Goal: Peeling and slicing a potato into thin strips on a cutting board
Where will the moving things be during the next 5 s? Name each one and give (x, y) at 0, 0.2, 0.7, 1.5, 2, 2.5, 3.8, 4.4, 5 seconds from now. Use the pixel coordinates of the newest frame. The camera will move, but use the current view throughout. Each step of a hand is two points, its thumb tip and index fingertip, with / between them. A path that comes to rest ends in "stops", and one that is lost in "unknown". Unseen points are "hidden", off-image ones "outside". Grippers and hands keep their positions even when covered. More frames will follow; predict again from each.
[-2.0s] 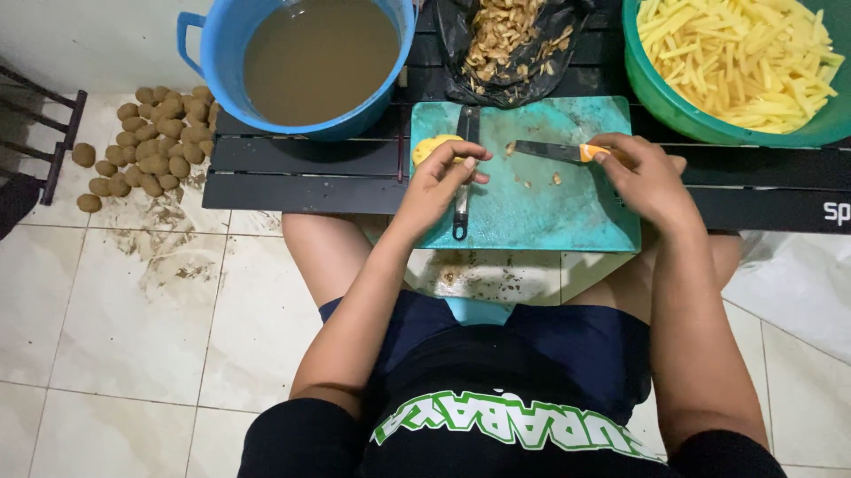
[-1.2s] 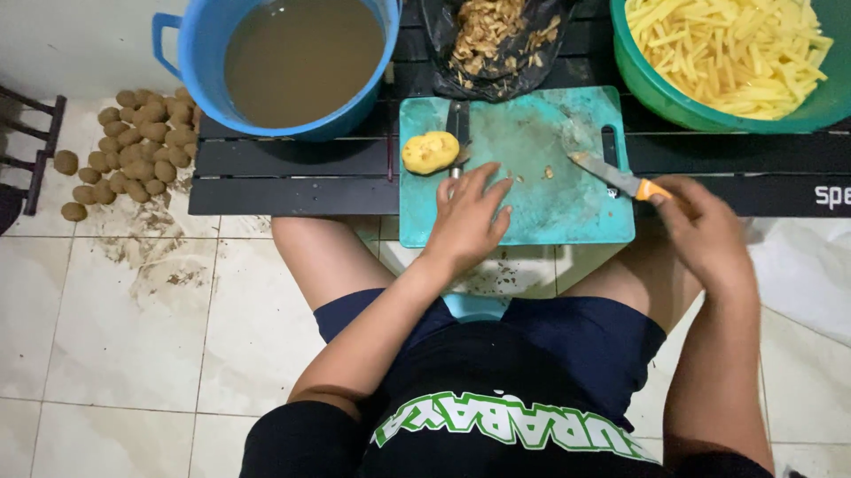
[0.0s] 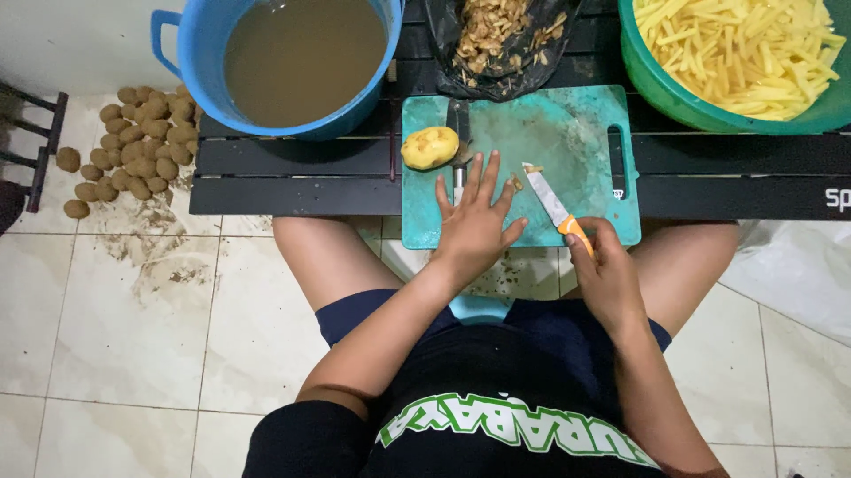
orange-handled knife: (560, 216) (555, 225) (549, 230) (546, 225) (585, 97) (535, 99) (646, 165) (684, 154) (627, 161)
small bunch of peel scraps: (533, 169) (524, 175) (517, 178) (515, 176) (556, 23) hidden hidden hidden hidden
left hand: (525, 219)/(509, 188) (523, 218)/(511, 185) (517, 210)/(500, 181) (482, 186)/(479, 161) (462, 207)/(462, 195) (466, 206)/(463, 197) (513, 182)/(513, 172) (514, 38)/(511, 19) (483, 24)/(485, 5)
right hand: (569, 241)/(571, 226) (563, 248)/(565, 234) (562, 249)/(560, 235) (565, 243)/(562, 230) (595, 143)/(604, 110) (544, 148)/(539, 115) (638, 210)/(661, 189) (691, 194)/(669, 176) (650, 189)/(639, 186)

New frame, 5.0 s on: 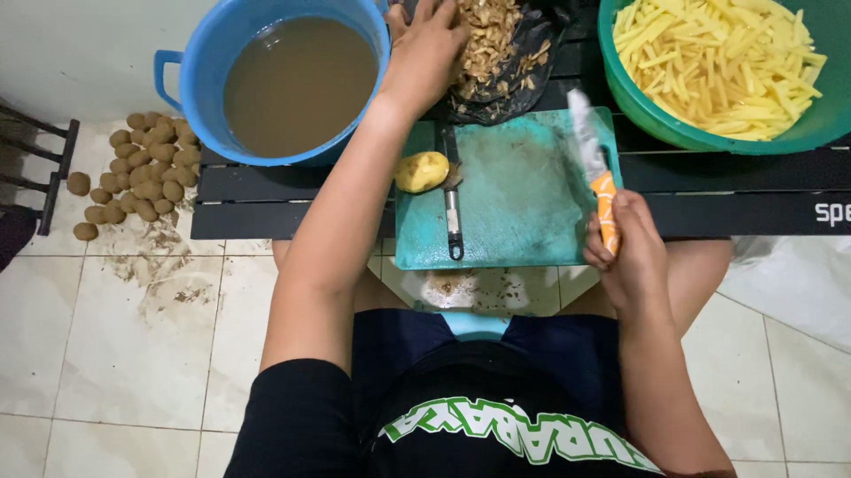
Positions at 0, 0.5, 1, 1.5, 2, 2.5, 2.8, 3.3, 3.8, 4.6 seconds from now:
orange-handled knife: (598, 174) (571, 174) stops
black-handled wide-blade peeler: (451, 189) (451, 189) (441, 180) (488, 189) (488, 183) (487, 189) (474, 180) (474, 180) (474, 180) (486, 175)
peeled yellow potato: (422, 171) (433, 164) (415, 157) (419, 172) (449, 185) (455, 191) (457, 188) (461, 190) (461, 191) (447, 189)
brown piece of potato peel: (453, 177) hidden hidden hidden hidden hidden (474, 179) (496, 117) hidden hidden
left hand: (459, 48)/(460, 31) (441, 185)/(446, 150) (425, 174)/(414, 130) (389, 154)/(420, 149) (437, 174)/(434, 158) (453, 185)/(446, 165) (456, 186)/(445, 165) (461, 192)/(449, 166) (459, 193)/(450, 167) (443, 182)/(435, 168)
right hand: (623, 200)/(613, 197) (570, 210)/(580, 188) (432, 212)/(445, 181) (509, 208)/(515, 186) (502, 198)/(512, 181) (499, 197)/(515, 182) (470, 190)/(477, 178) (498, 119)/(513, 110) (514, 61)/(500, 34) (533, 183)/(523, 192)

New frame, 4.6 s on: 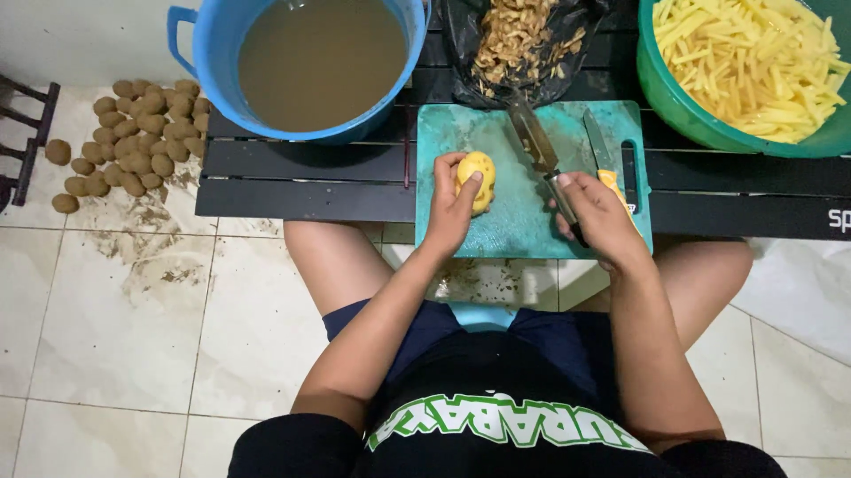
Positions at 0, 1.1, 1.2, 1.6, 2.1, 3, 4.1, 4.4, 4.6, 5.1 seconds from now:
black-handled wide-blade peeler: (547, 169) (529, 190) (530, 190) (539, 182) (568, 180) (599, 178) (572, 181) (562, 188) (576, 181) (557, 187)
peeled yellow potato: (475, 181) (493, 189) (493, 190) (499, 195) (493, 192) (498, 194) (484, 193) (486, 190) (487, 187) (478, 183)
left hand: (475, 173)/(466, 158) (508, 195)/(494, 167) (508, 197)/(495, 170) (517, 205)/(501, 174) (510, 200)/(495, 170) (515, 205)/(502, 173) (469, 155)/(508, 186) (475, 154)/(501, 180) (475, 150)/(500, 175) (465, 149)/(497, 171)
right hand: (569, 179)/(557, 187) (547, 204)/(542, 204) (547, 203)/(542, 205) (551, 193)/(547, 196) (582, 190)/(579, 194) (612, 188)/(604, 191) (570, 203)/(577, 189) (560, 211)/(566, 197) (569, 207)/(580, 192) (553, 209)/(558, 197)

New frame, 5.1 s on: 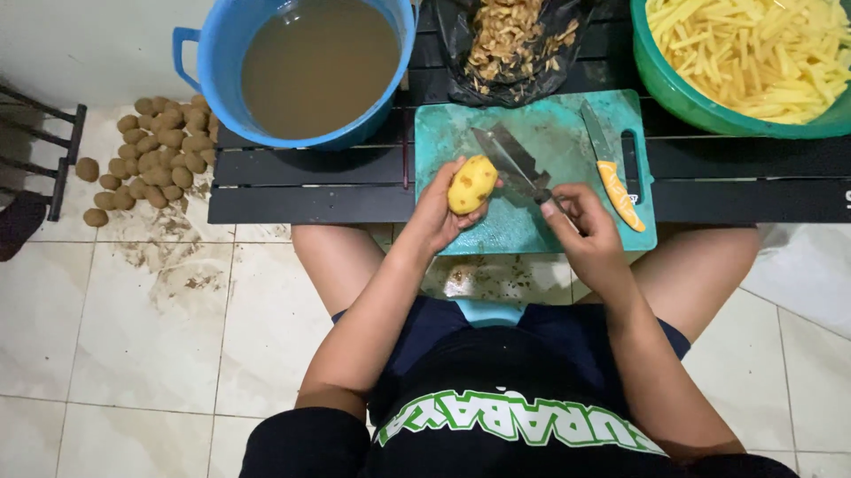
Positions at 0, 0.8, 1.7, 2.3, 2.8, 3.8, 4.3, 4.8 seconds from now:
black-handled wide-blade peeler: (535, 187) (530, 184) (521, 199) (510, 214) (526, 212) (521, 220) (551, 200) (531, 214)
peeled yellow potato: (472, 185) (467, 177) (470, 181) (478, 193) (477, 194) (477, 183) (483, 182) (490, 182)
left hand: (458, 151)/(490, 172) (461, 167)/(459, 151) (450, 164)/(463, 152) (456, 170)/(473, 166) (462, 174)/(475, 162) (463, 172)/(470, 160) (459, 173)/(470, 154) (500, 210)/(479, 162)
right hand: (547, 209)/(552, 196) (533, 221)/(551, 197) (531, 222)/(535, 213) (513, 235)/(524, 225) (535, 230)/(541, 220) (533, 236)/(536, 232) (562, 219)/(568, 214) (537, 231)/(547, 219)

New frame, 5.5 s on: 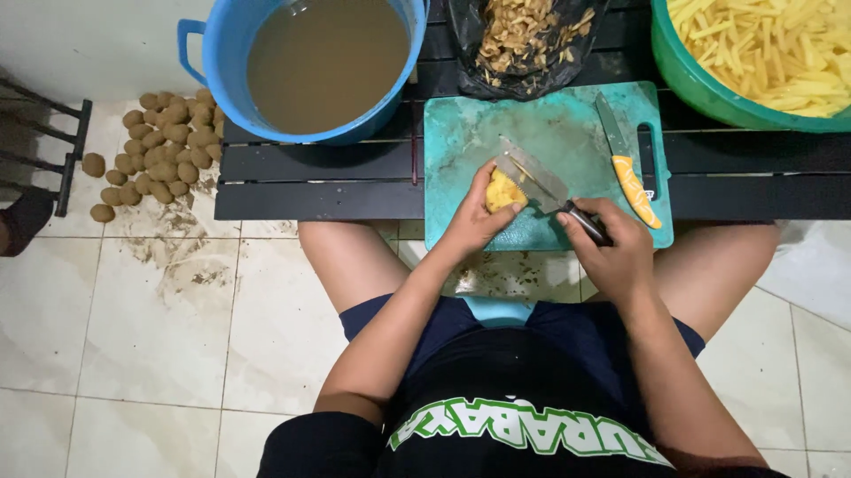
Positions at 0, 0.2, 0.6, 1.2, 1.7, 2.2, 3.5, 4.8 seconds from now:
black-handled wide-blade peeler: (555, 199) (557, 195) (592, 173) (560, 194) (583, 185) (557, 209) (530, 208) (548, 156)
left hand: (516, 210)/(498, 158) (514, 213)/(498, 161) (522, 218)/(510, 159) (519, 211)/(503, 167) (520, 207)/(504, 164) (498, 199)/(476, 164) (472, 163)/(492, 167) (485, 169)/(512, 152)
right hand: (562, 217)/(574, 207) (564, 211)/(577, 202) (597, 189)/(608, 182) (566, 212)/(580, 200) (593, 204)/(604, 196) (563, 227)/(572, 219) (538, 229)/(548, 217) (556, 175)/(569, 168)

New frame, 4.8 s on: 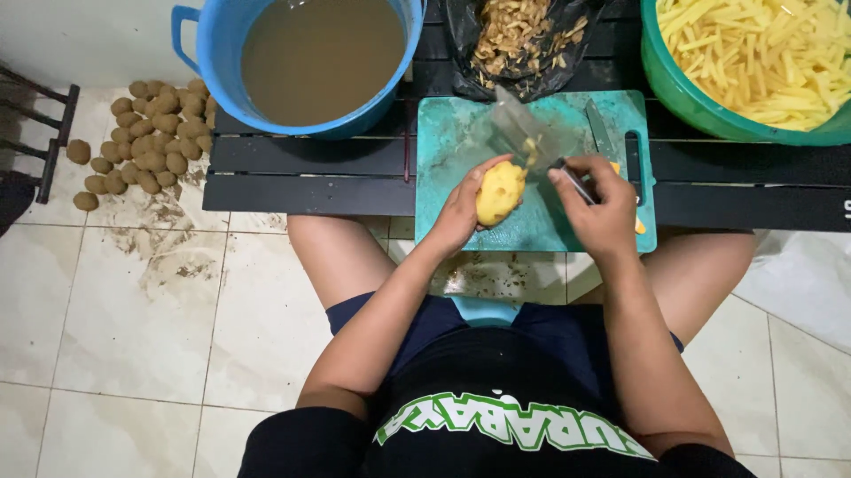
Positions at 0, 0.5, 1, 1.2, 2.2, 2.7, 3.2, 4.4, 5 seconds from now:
black-handled wide-blade peeler: (547, 155) (524, 200) (559, 159) (539, 203) (567, 177) (577, 175) (555, 167) (569, 162) (558, 173)
peeled yellow potato: (500, 193) (491, 181) (495, 183) (488, 178) (498, 159) (497, 162) (469, 148) (457, 168) (457, 168)
left hand: (483, 167)/(510, 151) (469, 160)/(489, 163) (470, 165)/(494, 158) (461, 161)/(492, 161) (477, 141)/(503, 155) (473, 140)/(507, 158) (471, 140)/(466, 131) (522, 167)/(515, 163) (541, 162)/(535, 160)
right hand: (554, 174)/(566, 168) (530, 220)/(543, 205) (565, 178)/(577, 175) (547, 224)/(561, 210) (565, 201)/(583, 193) (575, 199)/(592, 192) (568, 200)/(572, 179) (575, 196)/(583, 175) (569, 208)/(576, 186)

